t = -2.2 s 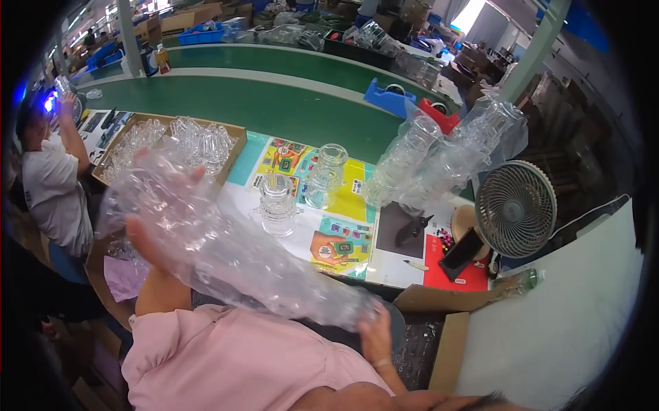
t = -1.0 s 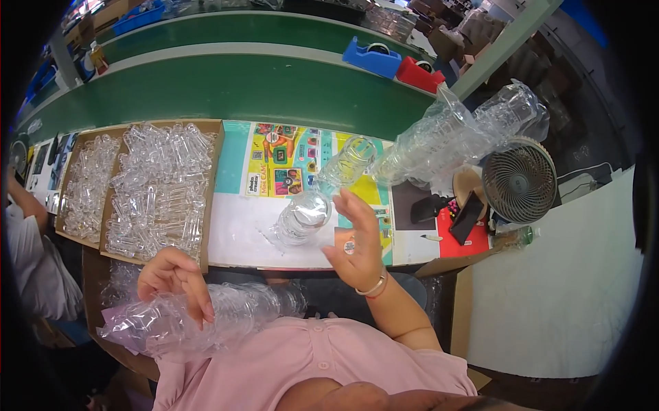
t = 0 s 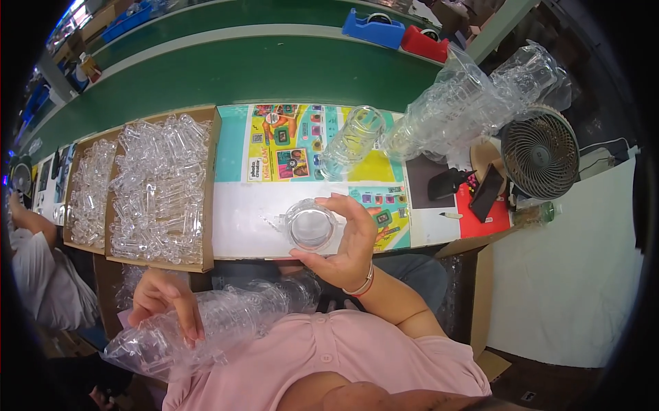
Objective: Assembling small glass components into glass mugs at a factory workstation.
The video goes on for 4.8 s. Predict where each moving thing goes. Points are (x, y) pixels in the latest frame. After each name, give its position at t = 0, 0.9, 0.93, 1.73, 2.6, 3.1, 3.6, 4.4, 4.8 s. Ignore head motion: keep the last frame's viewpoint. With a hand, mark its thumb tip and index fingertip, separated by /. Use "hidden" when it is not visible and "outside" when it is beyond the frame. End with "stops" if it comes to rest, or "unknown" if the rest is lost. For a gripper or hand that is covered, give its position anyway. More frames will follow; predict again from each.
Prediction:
clear glass mug: (308, 225) (260, 113) (259, 112) (270, 125) stops
clear glass mug: (291, 295) (300, 293) (299, 294) hidden (339, 305) (342, 292) (298, 199) (386, 203) (392, 205)
clear glass mug: (152, 343) (152, 318) (150, 320) (395, 296) (463, 248) (580, 146) (311, 89) (185, 123) (145, 150)
clear glass mug: (209, 323) (211, 307) (209, 308) hidden (413, 266) (471, 191) (299, 136) (236, 166) (218, 184)
clear glass mug: (254, 307) (258, 296) (256, 296) hidden (372, 279) (394, 220) (297, 165) (278, 196) (280, 209)
clear plastic bag: hidden hidden hidden hidden hidden hidden hidden (389, 201) (479, 178)
clear plastic bag: (144, 345) (143, 324) (141, 326) (402, 326) (465, 261) (617, 183) outside (167, 49) (120, 82)
left hand: (129, 318)/(172, 290) (119, 287)/(146, 258) (117, 284)/(143, 250) (330, 338)/(304, 279) (320, 311)/(330, 287) (311, 273)/(314, 230) (303, 229)/(306, 191) (260, 275)/(215, 179) (239, 308)/(178, 191)
right hand: (295, 252)/(342, 197) (247, 123)/(267, 88) (247, 122)/(267, 87) (385, 347)/(430, 283) (487, 295)/(497, 232) unknown

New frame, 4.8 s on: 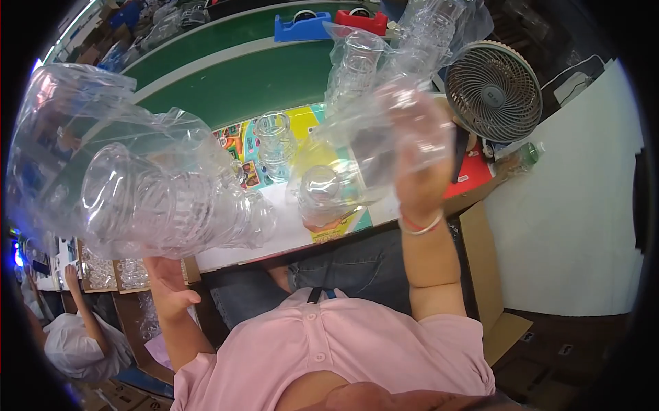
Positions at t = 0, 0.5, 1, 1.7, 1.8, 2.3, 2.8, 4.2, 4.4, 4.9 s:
clear glass mug: (324, 192) (324, 192) (324, 192) (316, 190) (315, 189) (336, 181) (333, 171) stops
clear glass mug: (124, 200) (102, 256) (91, 304) (95, 265) (104, 230) (163, 163) (175, 173) (319, 221) (315, 222) (305, 227)
clear glass mug: (185, 211) (179, 244) (175, 269) (182, 239) (187, 227) (195, 218) (197, 224) (202, 195) (182, 198) (157, 192)
clear glass mug: (242, 219) (239, 234) (236, 246) (245, 226) (246, 218) (212, 252) (214, 262) (240, 220) (226, 219) (206, 216)
clear plastic bag: (376, 144) (463, 149) (451, 201) (368, 247) (364, 248) (381, 235) (365, 253) (356, 262) (348, 260) (338, 274)
clear plastic bag: (88, 164) (76, 240) (80, 299) (85, 261) (88, 225) (84, 190) (53, 282) (194, 272) (183, 275) (176, 269)
clear plastic bag: hidden hidden hidden hidden hidden hidden hidden (207, 194) (189, 198) (159, 192)
right hand: (410, 144)/(416, 95) (530, 143)/(505, 107) (507, 172)/(500, 130) (324, 214)/(340, 163) (319, 212)/(331, 164) (341, 179)/(356, 147) (352, 165)/(361, 138) (312, 261)/(349, 201) (307, 255)/(339, 199) (300, 250)/(317, 199)

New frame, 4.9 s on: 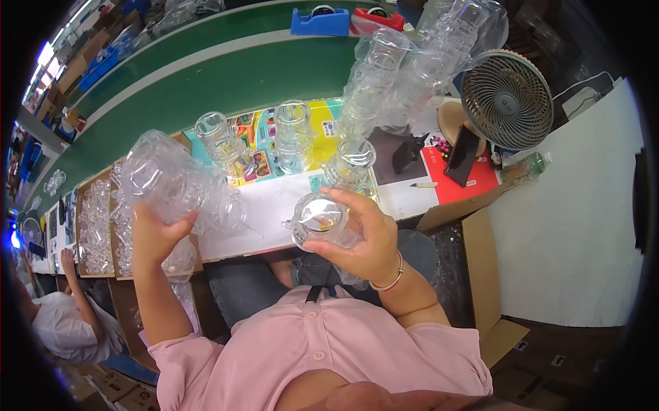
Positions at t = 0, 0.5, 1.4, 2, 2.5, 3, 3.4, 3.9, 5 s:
clear glass mug: (319, 221) (321, 232) (309, 233) (302, 188) (285, 187) stops
clear glass mug: (165, 177) (159, 180) (165, 183) (165, 196) (150, 190) (150, 190) (176, 177) (129, 150) (259, 252)
clear glass mug: (214, 206) (214, 207) (218, 205) (210, 226) (206, 213) (206, 213) (206, 213) (206, 213) (196, 221)
clear plastic bag: (352, 269) (353, 273) (338, 256) (329, 247) (279, 252) hidden hidden hidden (297, 295)
clear plastic bag: (179, 259) (182, 262) (190, 268) (171, 281) (128, 257) (104, 303) hidden hidden hidden
clear plastic bag: (167, 177) (161, 180) (167, 183) (172, 193) (136, 184) (105, 299) hidden hidden hidden
clear plastic bag: hidden hidden hidden hidden hidden hidden hidden (148, 251) (189, 229)
left hand: (189, 215)/(174, 188) (188, 219)/(174, 190) (199, 221)/(175, 192) (181, 229)/(136, 187) (105, 199)/(94, 190) (85, 315)/(94, 319) (215, 310)/(207, 307) (146, 276)/(125, 269) (203, 229)/(173, 201)
right hand: (313, 244)/(335, 192) (314, 255)/(334, 203) (306, 260)/(336, 205) (307, 201)/(320, 160) (271, 246)/(264, 222) (179, 222)/(169, 152) (186, 194)/(177, 128) (130, 170)/(146, 54) (260, 278)/(266, 221)

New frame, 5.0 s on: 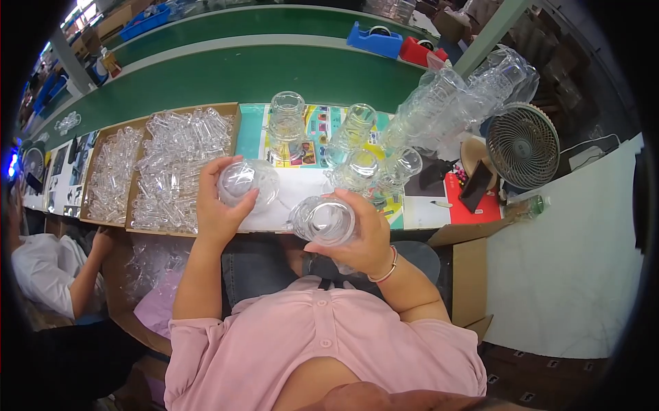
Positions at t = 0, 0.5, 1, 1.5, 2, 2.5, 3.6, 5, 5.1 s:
clear glass mug: (323, 220) (323, 216) (320, 221) (314, 235) (319, 232) (321, 231) (314, 238) (298, 178) (298, 178)
clear plastic bag: (348, 265) (346, 264) hidden hidden hidden hidden hidden (331, 217) (329, 235)
clear plastic bag: (250, 187) (250, 185) (246, 181) (248, 181) (248, 181) (248, 181) (248, 181) (165, 236) (191, 266)
left hand: (254, 194)/(231, 159) (256, 193)/(229, 159) (253, 194)/(223, 154) (311, 237)/(316, 211) (298, 217)/(324, 209) (297, 217)/(322, 207) (289, 203)/(314, 205) (79, 223)/(88, 202) (140, 300)/(153, 259)
right hand: (310, 248)/(340, 193) (310, 245)/(339, 186) (308, 246)/(338, 198) (304, 252)/(326, 209) (304, 256)/(332, 204) (309, 257)/(331, 204) (303, 252)/(322, 201) (317, 229)/(337, 185) (327, 255)/(343, 212)

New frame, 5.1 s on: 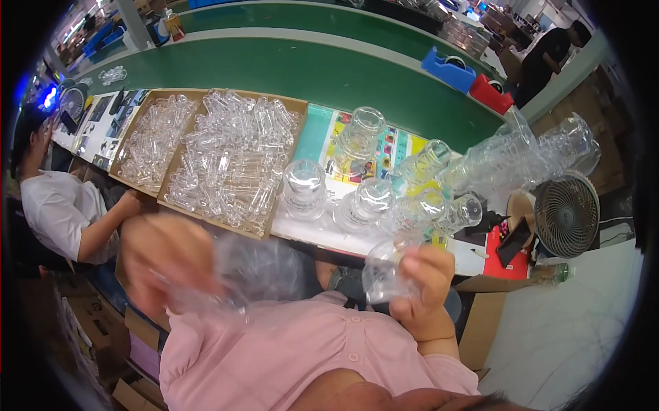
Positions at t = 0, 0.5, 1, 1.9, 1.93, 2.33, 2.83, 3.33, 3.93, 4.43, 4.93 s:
clear glass mug: (304, 189) (304, 189) (304, 189) (303, 211) (302, 211) (309, 168) (323, 158) stops
clear plastic bag: (389, 272) (286, 284) hidden hidden hidden hidden hidden hidden hidden hidden hidden
clear plastic bag: (242, 277) (274, 287) (201, 255) hidden hidden hidden hidden hidden hidden hidden hidden
small glass tube: hidden hidden hidden hidden hidden hidden hidden hidden hidden (163, 117) (423, 272)
black glue bottle: (484, 222) (484, 222) (484, 222) (484, 222) (484, 222) (484, 222) (484, 222) (484, 222) (484, 222) (484, 222) (494, 248)
left hand: (173, 303)/(205, 269) (265, 290)/(271, 279) (208, 258)/(199, 243) (199, 241)/(193, 229) (196, 239)/(191, 228) (164, 222)/(152, 212) (237, 163)/(239, 154) (179, 91)/(181, 85) (135, 155)/(132, 152) (146, 119)/(142, 100) (400, 276)/(409, 261)
right hand: (380, 290)/(410, 253) (319, 277)/(327, 235) (300, 199)/(326, 158) (280, 238)/(316, 190) (279, 238)/(315, 190) (292, 182)/(324, 144) (199, 347)/(163, 316) outside/(204, 404) (457, 278)/(453, 275) (474, 238)/(503, 232) (486, 242)/(489, 234)

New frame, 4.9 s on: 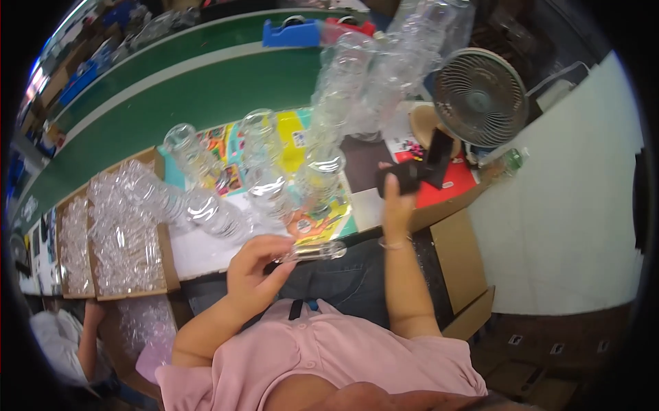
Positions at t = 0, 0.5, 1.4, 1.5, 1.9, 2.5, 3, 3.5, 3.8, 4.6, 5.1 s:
small glass tube: (312, 252) (299, 249) (291, 248) (292, 248) (294, 250) (282, 252) (272, 247) (272, 246) (272, 247) (266, 251) (261, 270)
black glue bottle: (402, 179) (354, 273) (397, 226) (391, 234) (383, 230) (391, 213) (325, 237) (297, 259) (299, 259) (291, 266) (296, 283)
left hand: (290, 267)/(286, 249) (284, 265)/(274, 246) (279, 269)/(267, 251) (278, 268)/(266, 251) (281, 270)/(270, 252) (272, 274)/(256, 260) (265, 272)/(249, 250) (266, 277)/(247, 259) (267, 280)/(248, 263) (264, 281)/(247, 269) (262, 284)/(247, 263)
right hand: (390, 177)/(393, 166) (357, 293)/(360, 270) (416, 232)/(390, 215) (414, 242)/(390, 214) (406, 239)/(398, 210) (419, 195)/(397, 182) (367, 232)/(345, 193) (326, 271)/(338, 218) (326, 273)/(337, 220) (320, 292)/(339, 233) (313, 311)/(340, 269)

